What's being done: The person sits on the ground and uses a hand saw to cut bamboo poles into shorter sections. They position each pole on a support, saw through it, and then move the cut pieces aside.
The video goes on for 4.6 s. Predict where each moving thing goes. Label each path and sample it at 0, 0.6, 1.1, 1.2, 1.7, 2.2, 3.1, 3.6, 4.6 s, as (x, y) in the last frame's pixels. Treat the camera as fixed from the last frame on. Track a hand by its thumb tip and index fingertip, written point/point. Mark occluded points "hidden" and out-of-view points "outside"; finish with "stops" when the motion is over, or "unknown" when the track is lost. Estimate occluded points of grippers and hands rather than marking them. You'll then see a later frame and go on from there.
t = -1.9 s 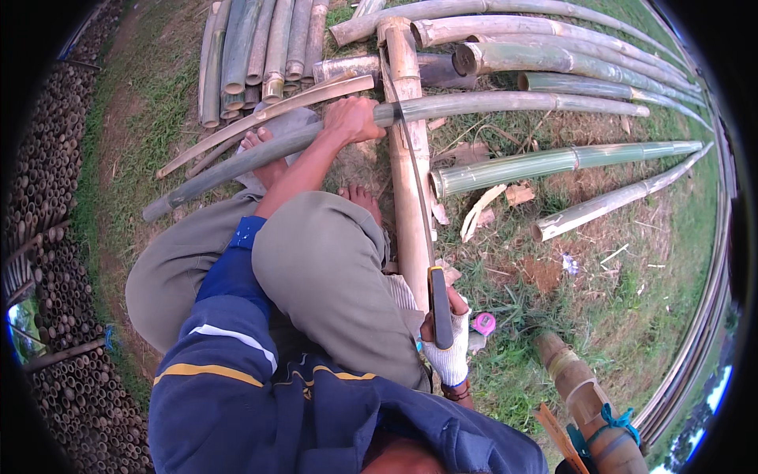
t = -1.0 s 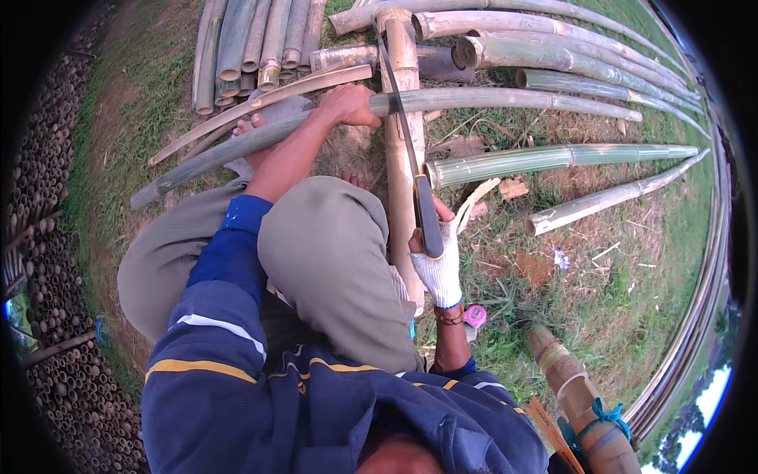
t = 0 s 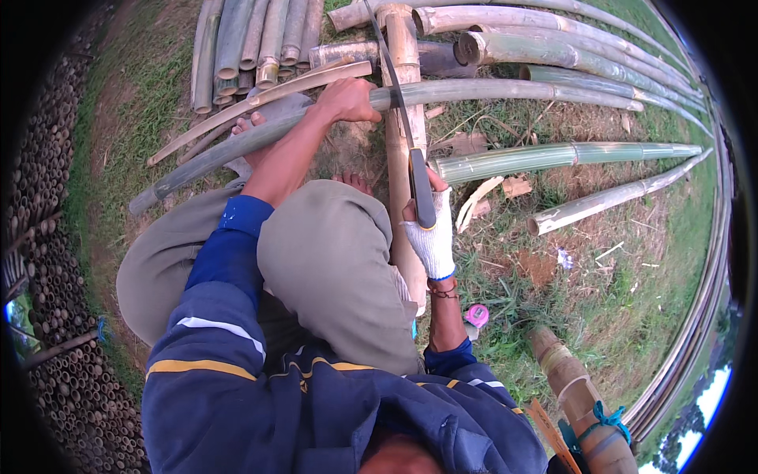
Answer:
hand saw with black and yellow handle: (405, 121) (410, 133) (420, 157) (418, 169) (422, 196) (417, 166) (410, 109) (413, 130) (412, 142)
long grey-green bamboo pole: (516, 89) (518, 91) (524, 87) (521, 97) (521, 106) (519, 97) (531, 97) (530, 96) (526, 101)
grey-green bamboo section: (251, 140) (251, 139) (258, 130) (258, 136) (259, 137) (260, 139) stops
left hand: (374, 119)/(368, 98) (376, 119)/(374, 95) (380, 114)/(380, 87) (377, 116)/(379, 88) (384, 123)/(384, 95) (384, 117)/(381, 92) (383, 117)/(388, 95) stops
right hand: (412, 210)/(424, 174) (413, 217)/(432, 180) (420, 241)/(435, 208) (423, 254)/(437, 221) (429, 281)/(443, 251) (422, 248)/(439, 210) (415, 184)/(430, 146) (414, 201)/(431, 164) (417, 214)/(434, 178)

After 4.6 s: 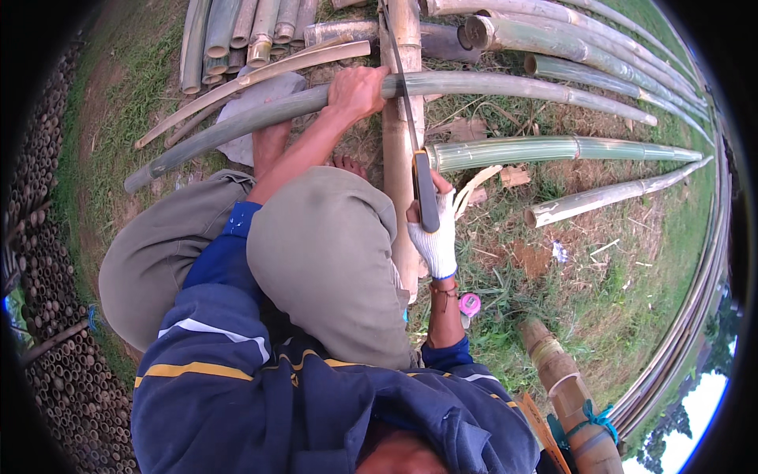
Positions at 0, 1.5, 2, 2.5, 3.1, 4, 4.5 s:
hand saw with black and yellow handle: (411, 124) (414, 176) (412, 107) (406, 84) (381, 68) (365, 44) (357, 33)
long grey-green bamboo pole: (531, 89) (523, 84) (532, 101) stops
grey-green bamboo section: (255, 118) (251, 116) (254, 113) (225, 107) (176, 228) (163, 319) (155, 299)
left hand: (377, 95)/(387, 73) (371, 94)/(376, 68) (371, 88)/(376, 60) (354, 114)/(375, 81) (179, 119)/(175, 85) (157, 234)/(139, 226) (194, 225)/(177, 220)
right hand: (413, 199)/(432, 163) (406, 263)/(429, 229) (404, 184)/(421, 152) (408, 175)/(421, 147) (313, 130)/(311, 111) (266, 101)/(261, 87) (294, 106)/(294, 94)

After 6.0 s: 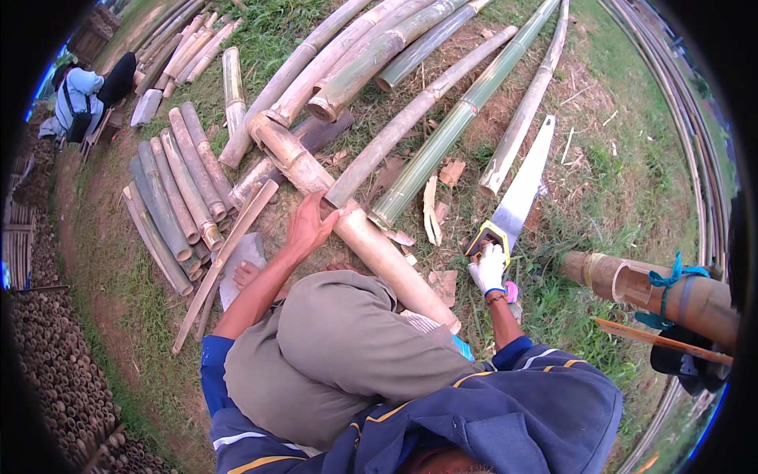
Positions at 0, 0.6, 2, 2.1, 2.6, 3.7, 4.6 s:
hand saw with black and yellow handle: (516, 199) (514, 205) (492, 236) stops
long grey-green bamboo pole: (409, 116) (358, 134) (302, 204) (303, 203) (305, 195) (310, 182) (295, 199)
thin split bamboo strip: (221, 258) (221, 258) (221, 258) (221, 258) (221, 258) (221, 258) (208, 266)
left hand: (337, 213)/(323, 190) (241, 234)/(263, 247) (275, 249)/(260, 228) (280, 249)/(266, 225) (269, 262)/(261, 246) (259, 252)/(245, 234) (262, 256)/(248, 239)
right hand: (474, 259)/(482, 243) (478, 256)/(486, 240) (391, 257)/(387, 249) (377, 263)/(373, 256) (370, 272)/(368, 266) (324, 190)/(309, 174) (260, 196)/(243, 192)

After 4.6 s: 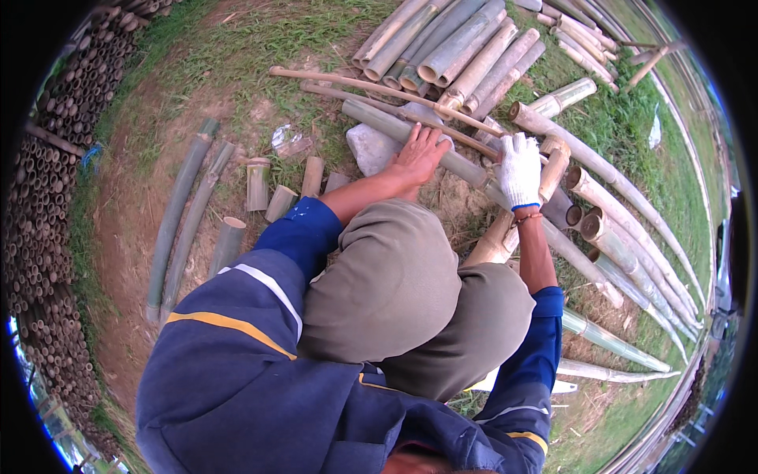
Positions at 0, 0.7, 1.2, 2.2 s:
thin split bamboo strip: (405, 96) (397, 102) (416, 112) (424, 124)
left hand: (431, 160)/(448, 143) (433, 159)/(446, 128) (432, 161)/(443, 133) (428, 160)/(437, 132)
right hand: (502, 159)/(504, 141) (495, 159)/(496, 144) (527, 196)/(524, 182) (533, 229)/(529, 206)

